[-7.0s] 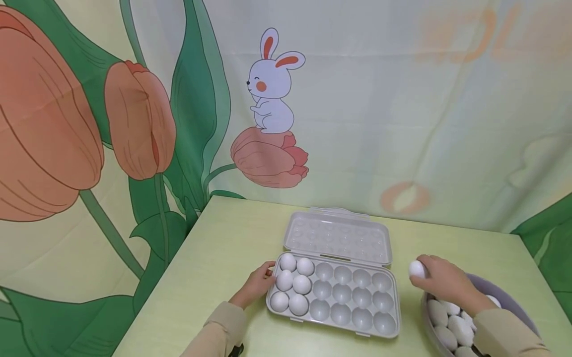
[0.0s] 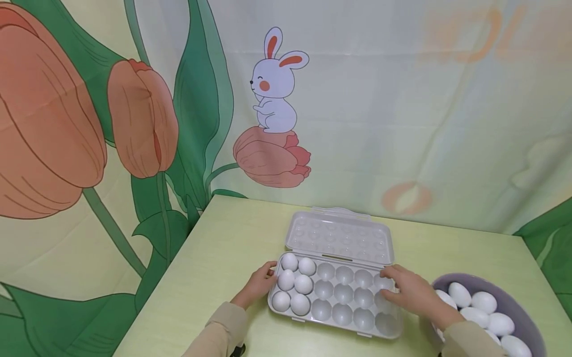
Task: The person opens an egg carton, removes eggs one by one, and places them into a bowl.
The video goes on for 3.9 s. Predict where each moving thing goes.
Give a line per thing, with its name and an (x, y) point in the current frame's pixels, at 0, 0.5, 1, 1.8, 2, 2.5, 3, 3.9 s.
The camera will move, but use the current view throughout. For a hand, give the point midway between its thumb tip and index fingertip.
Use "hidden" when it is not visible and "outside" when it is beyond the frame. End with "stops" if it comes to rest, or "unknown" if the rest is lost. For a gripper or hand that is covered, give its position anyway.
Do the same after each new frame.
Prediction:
white egg: (300, 304) (300, 304) (300, 304) (298, 304) (298, 303) (300, 296) (327, 281) (416, 273)
right hand: (364, 273) (317, 284) (295, 287) (291, 290) (291, 290) (292, 283) (316, 269) (392, 264)

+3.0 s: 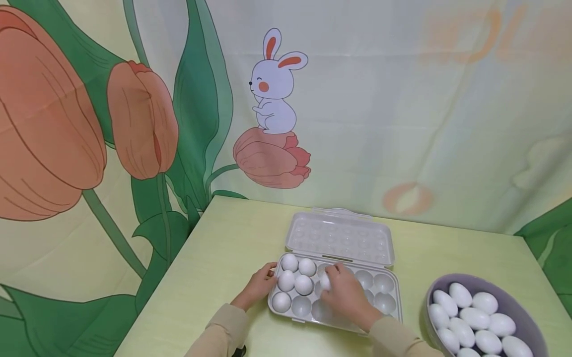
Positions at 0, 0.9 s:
white egg: (327, 282) (416, 274)
right hand: (316, 269) (392, 265)

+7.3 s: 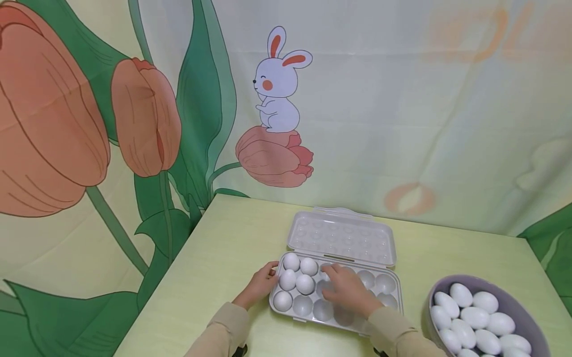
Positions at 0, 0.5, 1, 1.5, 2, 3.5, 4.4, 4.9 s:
white egg: (305, 284) (304, 284) (303, 283) (304, 280) (325, 271) (449, 287) (459, 298) (460, 300)
right hand: (312, 268) (298, 273) (295, 272) (295, 269) (314, 261) (423, 275) (433, 283) (433, 284)

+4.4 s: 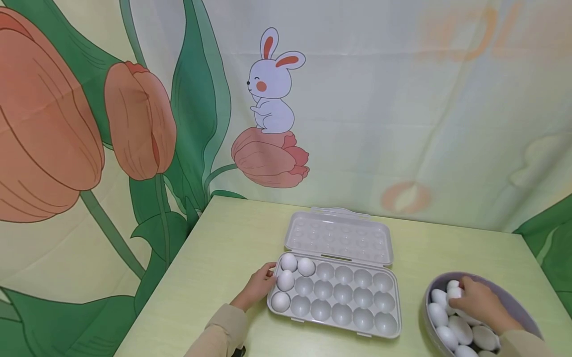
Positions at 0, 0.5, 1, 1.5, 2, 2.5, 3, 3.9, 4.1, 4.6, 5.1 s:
white egg: (306, 267) (306, 267) (306, 267) (306, 267) (306, 267) (306, 267) (306, 267) (305, 265) (305, 265) (308, 262) (328, 268)
right hand: (430, 281) (430, 282) (430, 283) (430, 283) (412, 260) (355, 248) (317, 254) (296, 258) (296, 258) (299, 254) (315, 259)

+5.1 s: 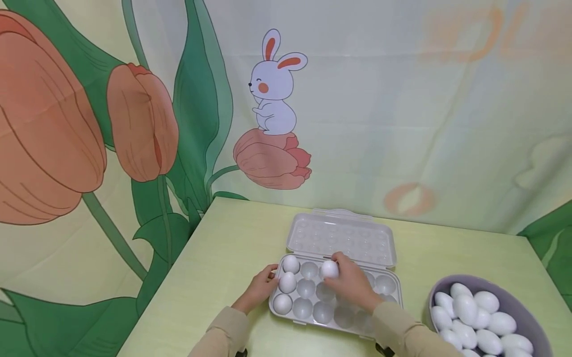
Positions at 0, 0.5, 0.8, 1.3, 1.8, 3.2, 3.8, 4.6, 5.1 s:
white egg: (330, 270) (370, 271) (397, 266) (439, 283) (466, 318) (480, 343) (479, 343) (482, 344) (484, 345)
right hand: (317, 261) (353, 261) (375, 257) (409, 273) (437, 304) (449, 325) (445, 321) (386, 276) (332, 278)

